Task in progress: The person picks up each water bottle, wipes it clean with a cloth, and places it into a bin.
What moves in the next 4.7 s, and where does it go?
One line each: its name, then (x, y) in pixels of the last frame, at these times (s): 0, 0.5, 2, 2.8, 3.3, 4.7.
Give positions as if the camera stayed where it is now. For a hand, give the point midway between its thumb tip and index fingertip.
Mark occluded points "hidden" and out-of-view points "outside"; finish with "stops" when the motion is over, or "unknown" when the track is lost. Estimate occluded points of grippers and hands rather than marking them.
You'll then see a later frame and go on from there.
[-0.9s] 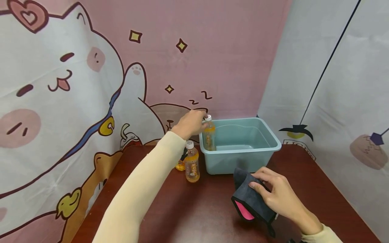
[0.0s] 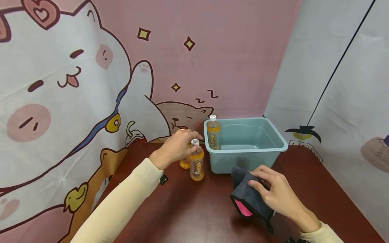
white-capped bottle of amber drink: (196, 162) (198, 162) (209, 121) (216, 137) stops
left hand: (205, 144) (205, 145) (216, 99) (223, 121) (223, 128) (192, 130)
right hand: (252, 181) (254, 181) (257, 181) (261, 182) (261, 182) (257, 183)

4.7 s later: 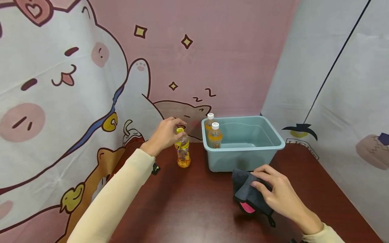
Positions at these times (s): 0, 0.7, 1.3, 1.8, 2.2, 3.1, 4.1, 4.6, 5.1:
yellow-capped bottle with yellow label: (182, 148) (181, 149) (183, 147) (190, 130) (200, 118) (232, 128) (228, 141) stops
dark gray and pink cloth: (251, 193) (251, 193) (252, 193) (253, 193) (253, 194) (255, 195) (254, 195) (254, 195) (260, 192)
left hand: (190, 129) (188, 133) (188, 129) (192, 111) (202, 94) (239, 109) (238, 133) (235, 134) (218, 141)
right hand: (255, 181) (254, 181) (256, 182) (257, 182) (257, 182) (259, 184) (258, 185) (258, 184) (264, 180)

